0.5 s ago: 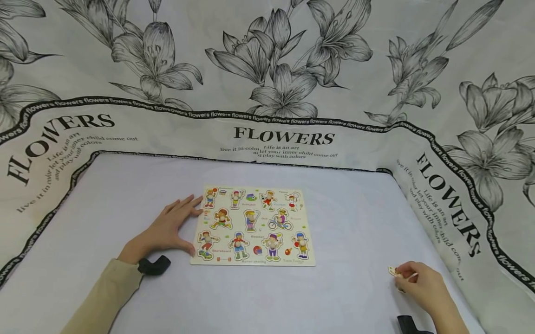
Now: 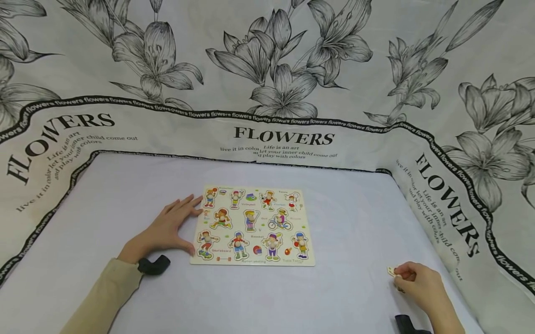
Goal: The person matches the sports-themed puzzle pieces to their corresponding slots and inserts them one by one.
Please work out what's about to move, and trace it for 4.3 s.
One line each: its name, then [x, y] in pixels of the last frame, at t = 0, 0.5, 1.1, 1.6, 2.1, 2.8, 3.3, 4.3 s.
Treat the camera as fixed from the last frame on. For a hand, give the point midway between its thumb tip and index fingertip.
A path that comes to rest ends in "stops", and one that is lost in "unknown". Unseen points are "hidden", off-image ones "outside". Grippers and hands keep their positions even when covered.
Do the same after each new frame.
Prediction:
small cartoon athlete puzzle piece in red: [395, 276] [390, 270] [381, 255] [368, 239] [352, 226] [322, 210] [305, 201] [290, 199]
right hand: [403, 276] [400, 269] [391, 254] [379, 239] [363, 226] [332, 208] [317, 201] [300, 201]

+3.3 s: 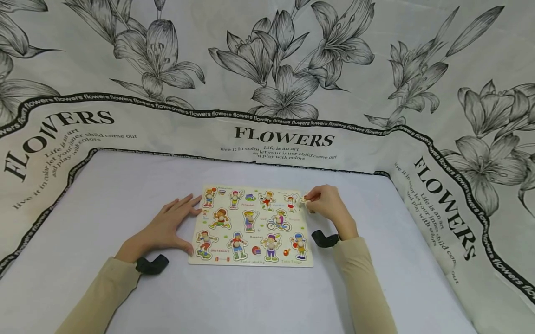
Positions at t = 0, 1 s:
small cartoon athlete puzzle piece in red: [305, 202] [290, 199]
right hand: [316, 202] [299, 202]

